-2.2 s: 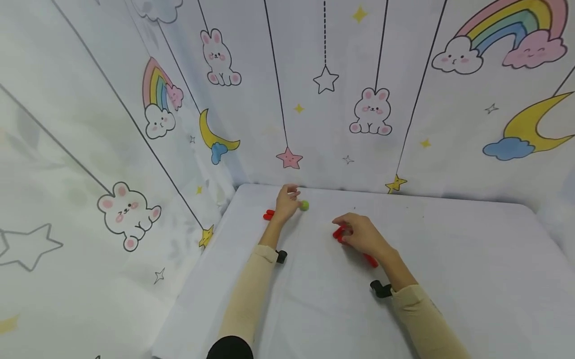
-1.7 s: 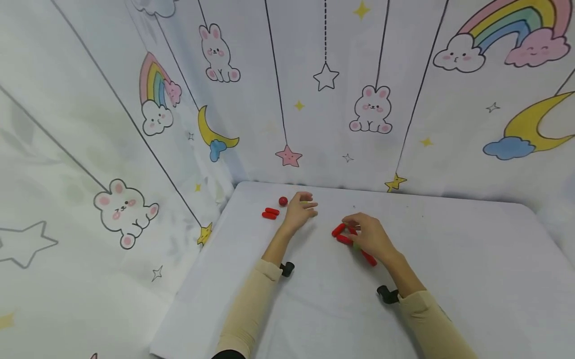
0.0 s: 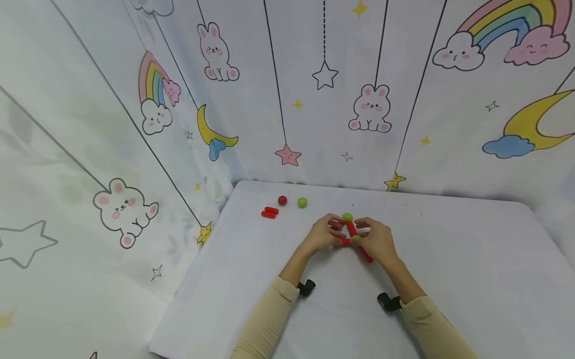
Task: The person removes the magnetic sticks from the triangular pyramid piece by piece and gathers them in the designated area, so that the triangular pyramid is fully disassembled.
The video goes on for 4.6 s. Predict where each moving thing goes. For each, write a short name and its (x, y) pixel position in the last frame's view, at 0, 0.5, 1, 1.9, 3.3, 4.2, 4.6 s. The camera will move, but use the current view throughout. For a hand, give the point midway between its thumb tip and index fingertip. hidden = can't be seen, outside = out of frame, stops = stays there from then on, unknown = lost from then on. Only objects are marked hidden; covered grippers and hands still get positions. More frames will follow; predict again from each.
red magnetic stick: (345, 241) (345, 237) (343, 239) (304, 220) (266, 218) stops
left hand: (345, 233) (343, 228) (341, 229) (300, 210) (261, 210) (258, 208) (264, 205)

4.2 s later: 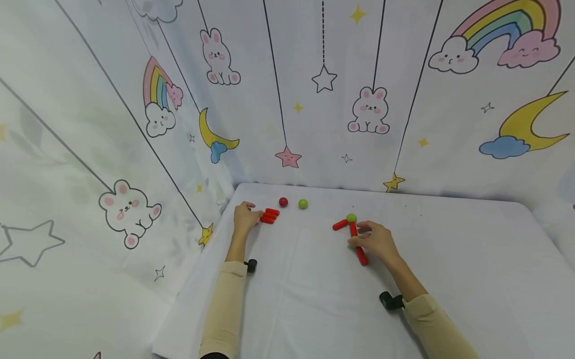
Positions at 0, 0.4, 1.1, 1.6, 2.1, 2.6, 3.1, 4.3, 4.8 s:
green magnetic ball: (354, 241) (355, 243) (353, 243) (348, 242) (343, 239) (344, 235) (345, 238) (341, 244) (337, 244)
red magnetic stick: (361, 256) (361, 257) (359, 258) (350, 257) (338, 254) (337, 247) (335, 241) (330, 239) (326, 238)
left hand: (259, 209) (265, 206) (295, 208) (322, 218) (340, 238) (339, 238) (334, 232) (325, 224) (323, 224)
right hand: (355, 233) (361, 230) (352, 240) (347, 239) (342, 235) (344, 231) (346, 233) (339, 239) (337, 239)

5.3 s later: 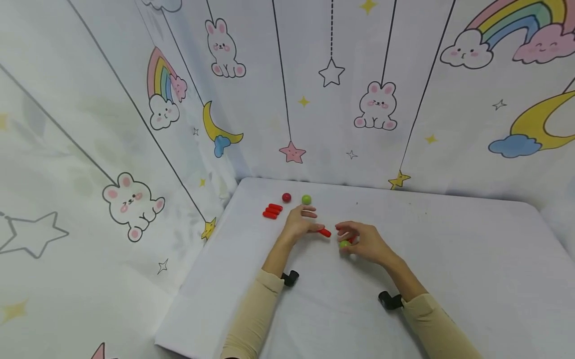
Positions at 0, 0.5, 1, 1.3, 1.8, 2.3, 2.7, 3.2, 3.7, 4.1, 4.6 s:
red magnetic stick: (324, 232) (301, 220) (277, 216) (272, 218) stops
left hand: (321, 218) (295, 207) (270, 205) (264, 209) (261, 211) (260, 211) (259, 206) (275, 200) (306, 206) (323, 214) (336, 223)
right hand: (341, 239) (342, 240) (342, 240) (342, 240) (341, 240) (341, 241) (341, 241) (344, 240) (357, 229) (355, 228) (353, 233)

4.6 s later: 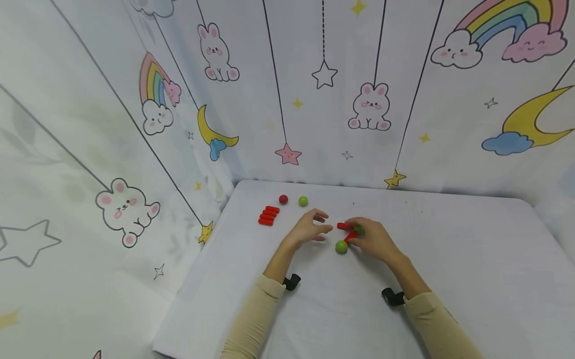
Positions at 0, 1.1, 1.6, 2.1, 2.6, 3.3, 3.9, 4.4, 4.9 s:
green magnetic ball: (341, 247) (331, 245) (331, 242) (329, 239) (328, 236) (315, 221) (321, 205) (324, 202) (325, 200)
red magnetic stick: (350, 237) (342, 245) (342, 244) (341, 240) (340, 239) (342, 240) (341, 242) (340, 248) (340, 249)
red magnetic stick: (344, 226) (350, 235) hidden hidden hidden hidden hidden (347, 241) (346, 241)
left hand: (332, 223) (336, 239) (336, 236) (334, 232) (333, 229) (318, 214) (323, 198) stops
right hand: (350, 234) (343, 239) (343, 240) (342, 237) (341, 237) (344, 236) (341, 239) (341, 244) (341, 244)

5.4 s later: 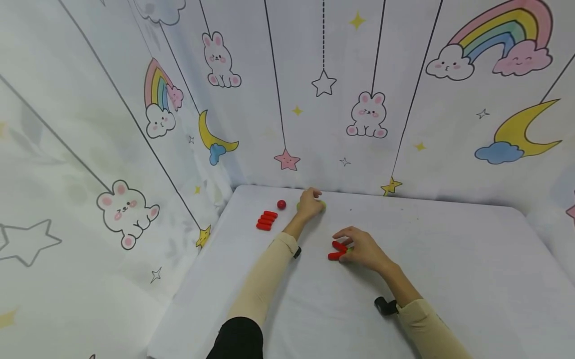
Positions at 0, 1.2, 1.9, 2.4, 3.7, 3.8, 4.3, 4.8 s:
red magnetic stick: (335, 256) (336, 256) (334, 254) (333, 252) (296, 237) (290, 236) (266, 229) (262, 229)
left hand: (324, 201) (321, 214) (331, 241) (329, 241) (291, 227) (285, 225) (260, 220) (255, 220)

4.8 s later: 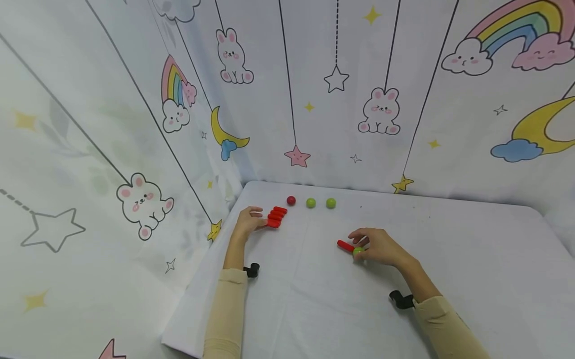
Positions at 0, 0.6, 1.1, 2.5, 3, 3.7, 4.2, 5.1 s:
green magnetic ball: (358, 252) (359, 254) (356, 254) (349, 248) (347, 244) (343, 247) (351, 244) (346, 240)
red magnetic stick: (345, 246) (344, 249) (343, 249) (335, 248) (333, 243) (332, 245) (305, 233) (270, 228)
left hand: (266, 216) (264, 218) (265, 214) (323, 227) (330, 232) (328, 232) (301, 221) (263, 217)
right hand: (354, 250) (354, 251) (352, 252) (348, 244) (347, 241) (345, 243) (353, 239) (349, 236)

